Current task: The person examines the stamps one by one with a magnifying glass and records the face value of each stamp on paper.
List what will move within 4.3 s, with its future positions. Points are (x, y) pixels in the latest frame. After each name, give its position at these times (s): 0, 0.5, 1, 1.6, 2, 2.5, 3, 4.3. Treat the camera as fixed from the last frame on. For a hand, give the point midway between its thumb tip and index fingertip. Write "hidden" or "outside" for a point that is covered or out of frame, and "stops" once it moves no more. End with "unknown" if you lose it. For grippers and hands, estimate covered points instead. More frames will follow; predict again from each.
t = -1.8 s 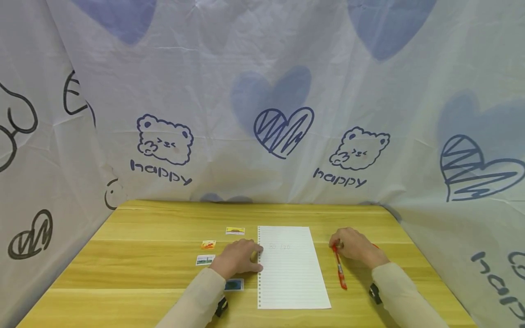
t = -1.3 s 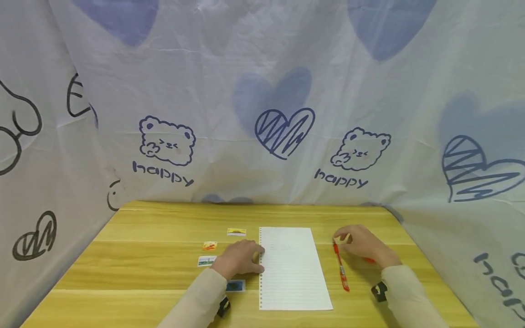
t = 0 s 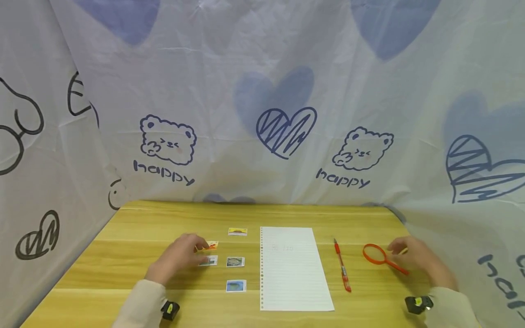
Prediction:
orange-red magnifying glass: (384, 259) (384, 259) (384, 260) (384, 260) (384, 260) (375, 254) (356, 246) (308, 239)
right hand: (381, 249) (385, 253) (382, 256) (383, 258) (382, 257) (375, 253) (355, 245) (310, 237)

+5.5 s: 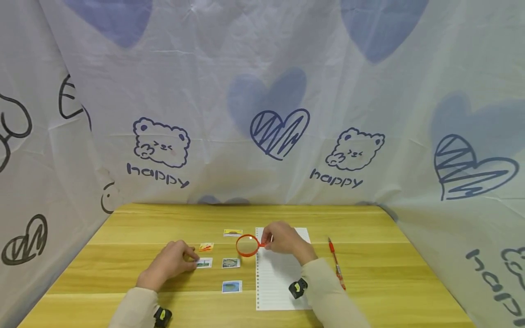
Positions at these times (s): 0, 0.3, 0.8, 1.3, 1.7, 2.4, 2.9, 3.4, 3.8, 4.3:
orange-red magnifying glass: (258, 245) (248, 246) (238, 251) (228, 255) (224, 257) stops
right hand: (263, 242) (254, 243) (244, 247) (235, 251) (232, 252) stops

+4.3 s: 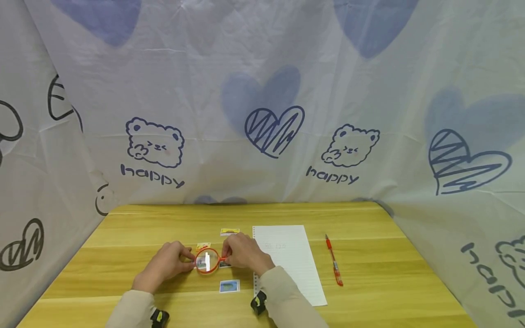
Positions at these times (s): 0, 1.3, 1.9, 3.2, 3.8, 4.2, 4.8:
orange-red magnifying glass: (218, 260) (276, 241) (308, 240) (362, 246) (369, 250) (372, 251) (374, 252)
right hand: (227, 254) (281, 239) (311, 238) (362, 246) (370, 249) (372, 250) (373, 251)

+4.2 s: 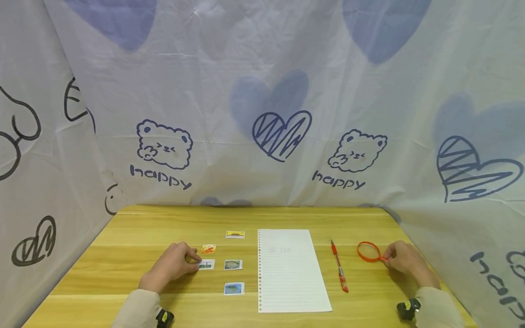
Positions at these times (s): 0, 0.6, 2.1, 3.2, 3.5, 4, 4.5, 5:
red pen: (340, 266) (340, 266) (339, 266) (338, 267) (333, 262) (327, 232) (329, 226) (323, 227)
left hand: (203, 260) (203, 260) (257, 251) (261, 257) stops
right hand: (379, 256) (380, 257) (329, 247) (331, 250) (328, 245) (320, 238) (317, 235) (310, 234)

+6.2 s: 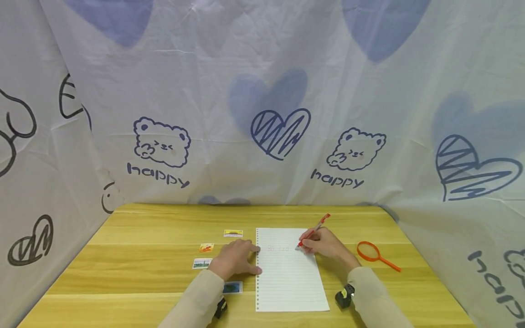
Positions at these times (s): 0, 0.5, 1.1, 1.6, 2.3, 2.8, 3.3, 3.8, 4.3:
red pen: (313, 231) (313, 231) (313, 231) (315, 229) (315, 229) (319, 226) (327, 230) (335, 244) (335, 254)
right hand: (298, 237) (297, 237) (298, 237) (300, 235) (300, 236) (303, 233) (314, 231) (324, 234) (327, 239)

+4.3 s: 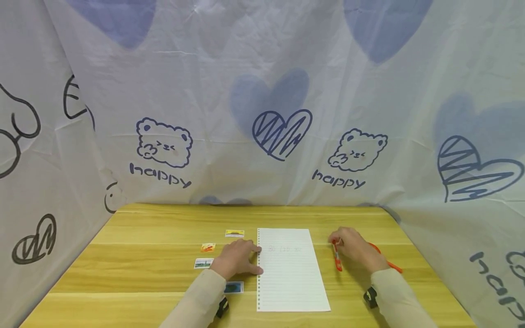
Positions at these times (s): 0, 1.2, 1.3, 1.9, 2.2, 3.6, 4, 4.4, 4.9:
left hand: (260, 256) (260, 257) (260, 257) (260, 256) (260, 256) (255, 247) (224, 237) (210, 240) (207, 243)
right hand: (328, 240) (329, 244) (329, 244) (329, 245) (329, 245) (328, 242) (339, 237) (352, 241) (367, 247)

